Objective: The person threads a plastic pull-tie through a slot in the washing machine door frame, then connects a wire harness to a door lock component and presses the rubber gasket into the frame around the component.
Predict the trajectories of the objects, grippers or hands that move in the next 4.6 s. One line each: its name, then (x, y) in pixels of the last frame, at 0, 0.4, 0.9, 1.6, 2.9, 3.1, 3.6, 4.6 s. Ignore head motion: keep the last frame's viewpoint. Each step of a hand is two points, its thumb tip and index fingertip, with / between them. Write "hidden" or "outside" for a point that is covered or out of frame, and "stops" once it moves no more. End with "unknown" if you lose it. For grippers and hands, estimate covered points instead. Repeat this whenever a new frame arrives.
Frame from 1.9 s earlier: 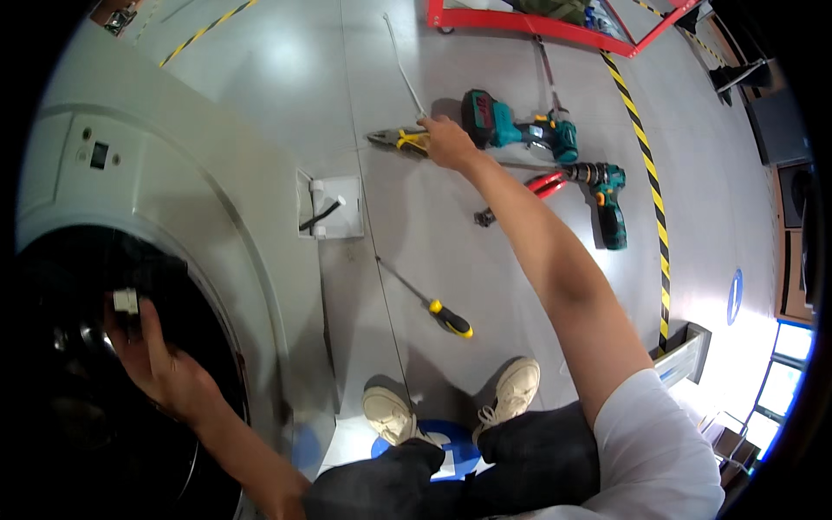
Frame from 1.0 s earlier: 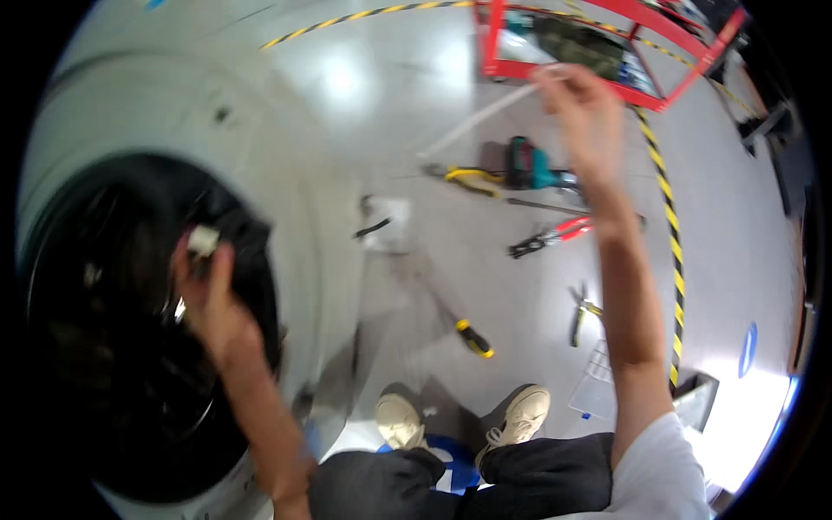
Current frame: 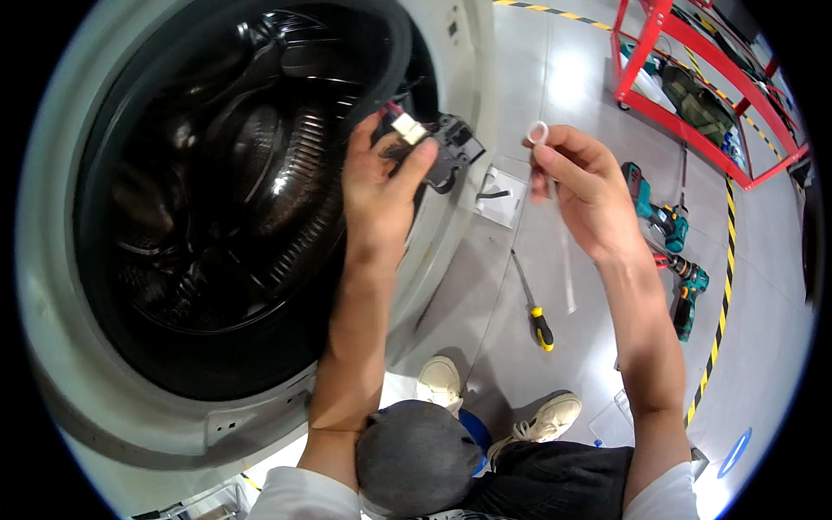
white plastic pull-tie with ring ends: (563, 240) (544, 217) (572, 119) (551, 103) (535, 222) (533, 223) (566, 254) (588, 218)
black door lock with white connector: (450, 148) (441, 158) (433, 166) (412, 179) (331, 184) (323, 187) stops
left hand: (430, 144)/(392, 108) (419, 152)/(402, 120) (405, 142)/(405, 121) (376, 133)/(387, 123) (335, 139)/(325, 126) (329, 140)/(316, 126) (333, 139)/(314, 125) (331, 144)/(302, 131)
right hand: (541, 148)/(523, 137) (640, 79)/(622, 74) (734, 102)/(727, 99) (687, 110)/(679, 101) (543, 231)/(534, 227) (537, 231)/(531, 227) (529, 235)/(523, 232) (590, 228)/(580, 231)

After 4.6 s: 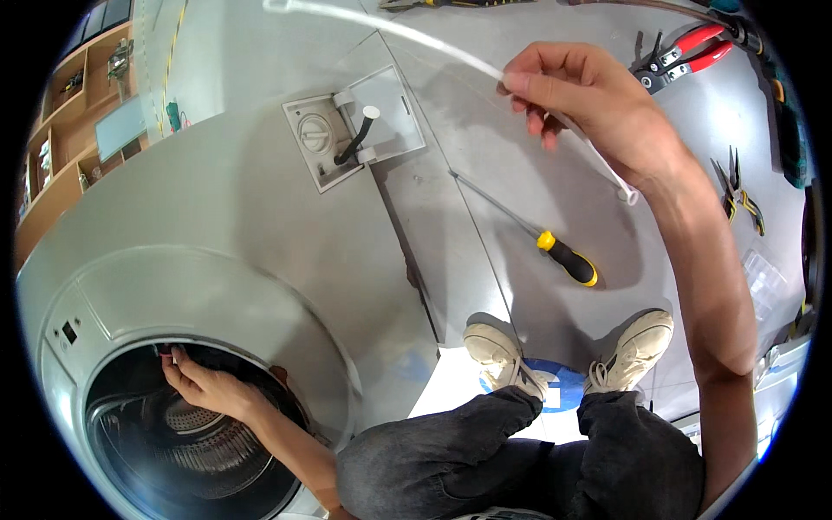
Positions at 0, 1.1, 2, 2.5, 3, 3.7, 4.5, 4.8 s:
white plastic pull-tie with ring ends: (487, 69) (540, 127) (567, 131) (580, 134) (599, 127) stops
black door lock with white connector: (212, 360) (214, 338) (209, 376) (219, 380) (215, 363) (229, 352) stops
left hand: (173, 355)/(166, 346) (176, 301)/(185, 310) (162, 331)/(179, 351) (171, 336)/(186, 349) (173, 322)/(185, 329) (177, 310)/(196, 322) stops
right hand: (515, 81)/(505, 95) (568, 140)/(567, 135) (597, 148)/(596, 131) (600, 147)/(597, 127) (553, 135)/(550, 117) (316, 135)/(314, 162) (310, 161)/(298, 132) (300, 142)/(284, 124)

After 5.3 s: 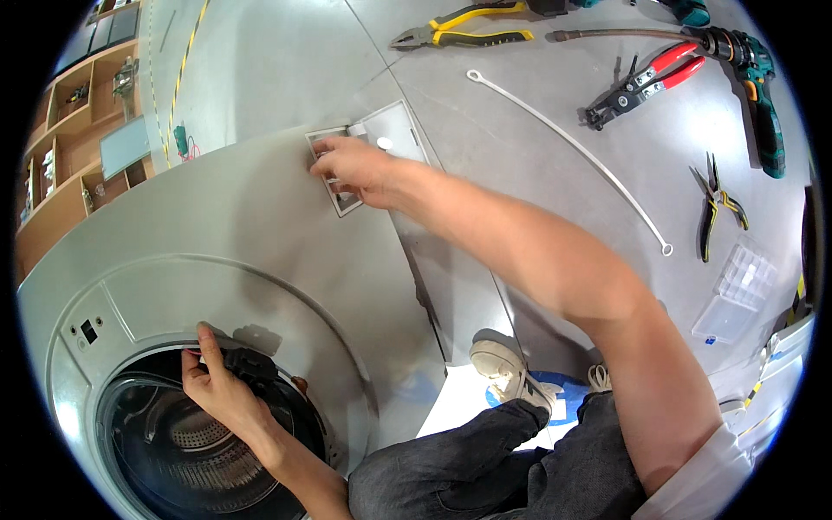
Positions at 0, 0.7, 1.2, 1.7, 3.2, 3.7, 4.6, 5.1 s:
white plastic pull-tie with ring ends: (586, 152) (586, 152) (512, 102) (397, 120) (451, 117) (475, 101) (479, 133) (493, 106)
black door lock with white connector: (250, 367) (238, 351) (248, 347) (248, 363) (253, 373) (253, 372) (253, 370) (270, 355)
left hand: (199, 325)/(214, 334) (193, 317)/(200, 314) (199, 313)/(212, 312) (197, 323)/(210, 329) (199, 331)/(215, 340) (198, 332)/(216, 342) (200, 328)/(219, 341) (224, 326)/(237, 329)
right hand: (311, 174)/(303, 159) (670, 179)/(667, 172) (540, 118)/(535, 104) (419, 126)/(418, 123) (361, 137)/(342, 138) (359, 144)/(350, 155) (344, 147)/(332, 150) (374, 136)/(375, 133)

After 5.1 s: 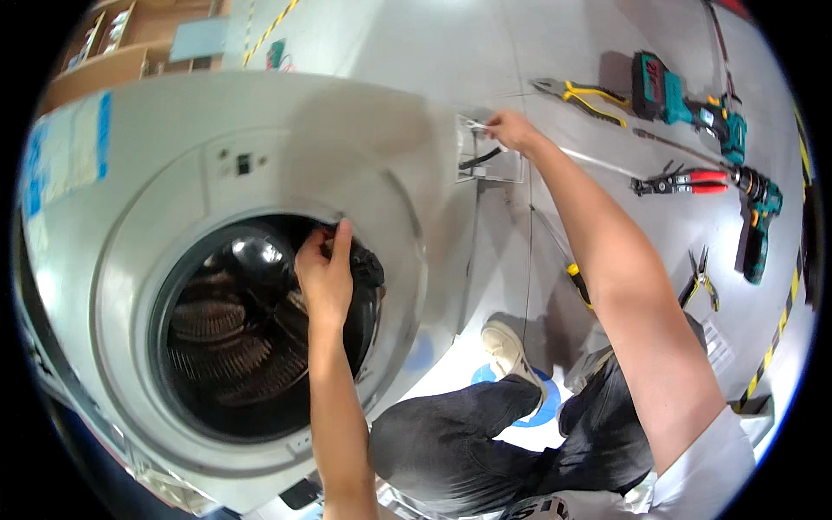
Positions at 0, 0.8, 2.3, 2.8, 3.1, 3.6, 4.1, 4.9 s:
white plastic pull-tie with ring ends: (569, 152) (552, 168) (534, 162) (532, 167) (526, 168) (525, 145) (486, 132) (526, 142)
black door lock with white connector: (365, 266) (341, 260) (364, 263) (375, 260) (377, 255) (392, 222) (383, 219) (383, 219)
left hand: (338, 229)/(337, 236) (292, 242)/(294, 225) (267, 228)/(262, 235) (274, 232)/(269, 238) (279, 243)/(275, 243) (312, 270)/(301, 240) (311, 233)/(319, 208) (286, 182)/(316, 163)
right hand: (478, 135)/(477, 133) (471, 145)/(467, 140) (456, 141)/(445, 141) (465, 149)/(459, 150) (460, 139)/(456, 141) (460, 129)/(461, 131) (490, 134)/(493, 133) (464, 131)/(466, 129)

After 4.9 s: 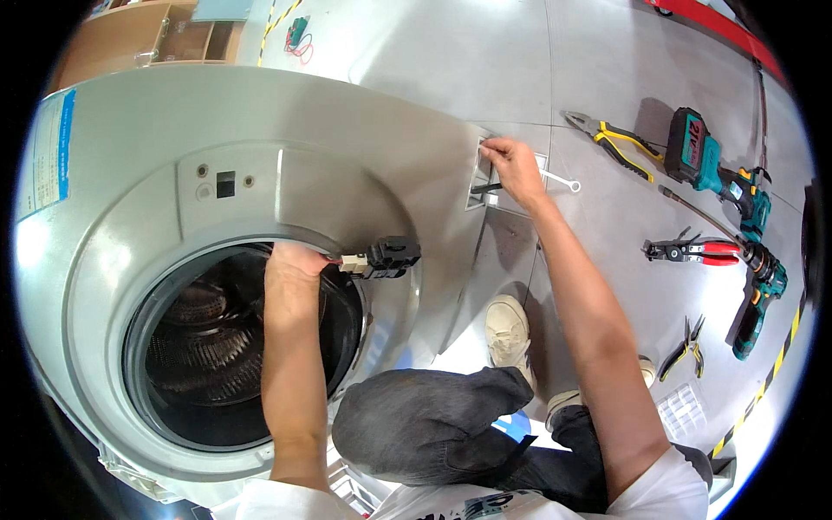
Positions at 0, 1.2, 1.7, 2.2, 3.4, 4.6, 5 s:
white plastic pull-tie with ring ends: (549, 175) (548, 161) (499, 146) (472, 135) hidden (321, 262) (300, 270)
black door lock with white connector: (391, 255) (391, 255) (391, 255) (391, 255) (289, 300) (281, 298) (266, 305)
left hand: (283, 180)/(320, 165) (310, 141)/(339, 125) (303, 177)/(332, 169) (297, 241)/(316, 229) (241, 253)/(287, 221) (297, 286)/(284, 272) (293, 290)/(266, 274)
right hand: (486, 151)/(488, 148) (487, 147)/(495, 147) (495, 147)/(505, 140) (479, 186)/(478, 165) (320, 294)/(306, 262) (328, 264)/(322, 256) (309, 271)/(301, 263)

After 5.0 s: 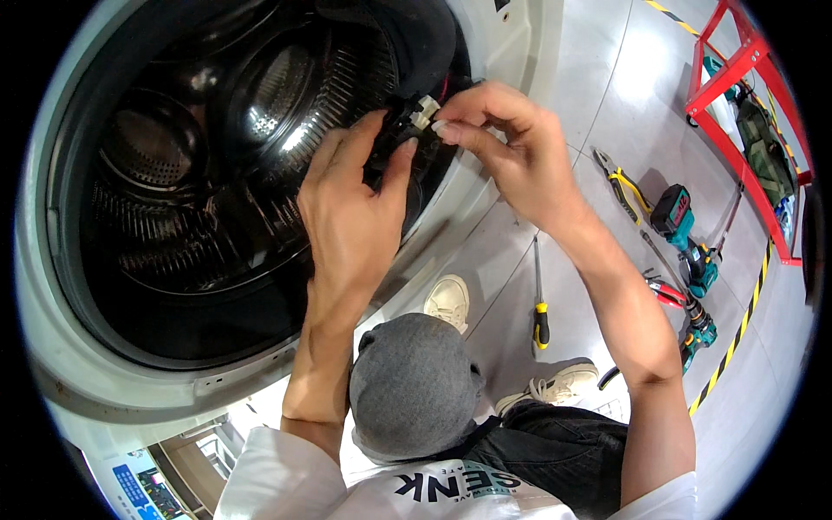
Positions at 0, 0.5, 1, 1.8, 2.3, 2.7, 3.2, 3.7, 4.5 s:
white plastic pull-tie with ring ends: (438, 126) (433, 114) (442, 109) (446, 112) (437, 112) (427, 121) (424, 117) (421, 108) (427, 104)
black door lock with white connector: (394, 134) (404, 137) (423, 140) (436, 137) (424, 145) (412, 153) (431, 146) (437, 140) (444, 140)
left hand: (400, 146)/(380, 112) (412, 150)/(391, 115) (432, 149)/(407, 117) (430, 150)/(415, 115) (428, 149)/(405, 125) (410, 152)/(385, 134) (412, 145)/(392, 128) (406, 139)/(395, 119) (390, 134)/(388, 111)
right hand: (448, 132)/(449, 119) (451, 119)/(446, 108) (454, 113)/(450, 103) (466, 122)/(462, 103) (453, 123)/(459, 103) (457, 136)/(466, 118) (460, 132)/(468, 122) (457, 119)/(469, 113) (455, 172)/(449, 169)

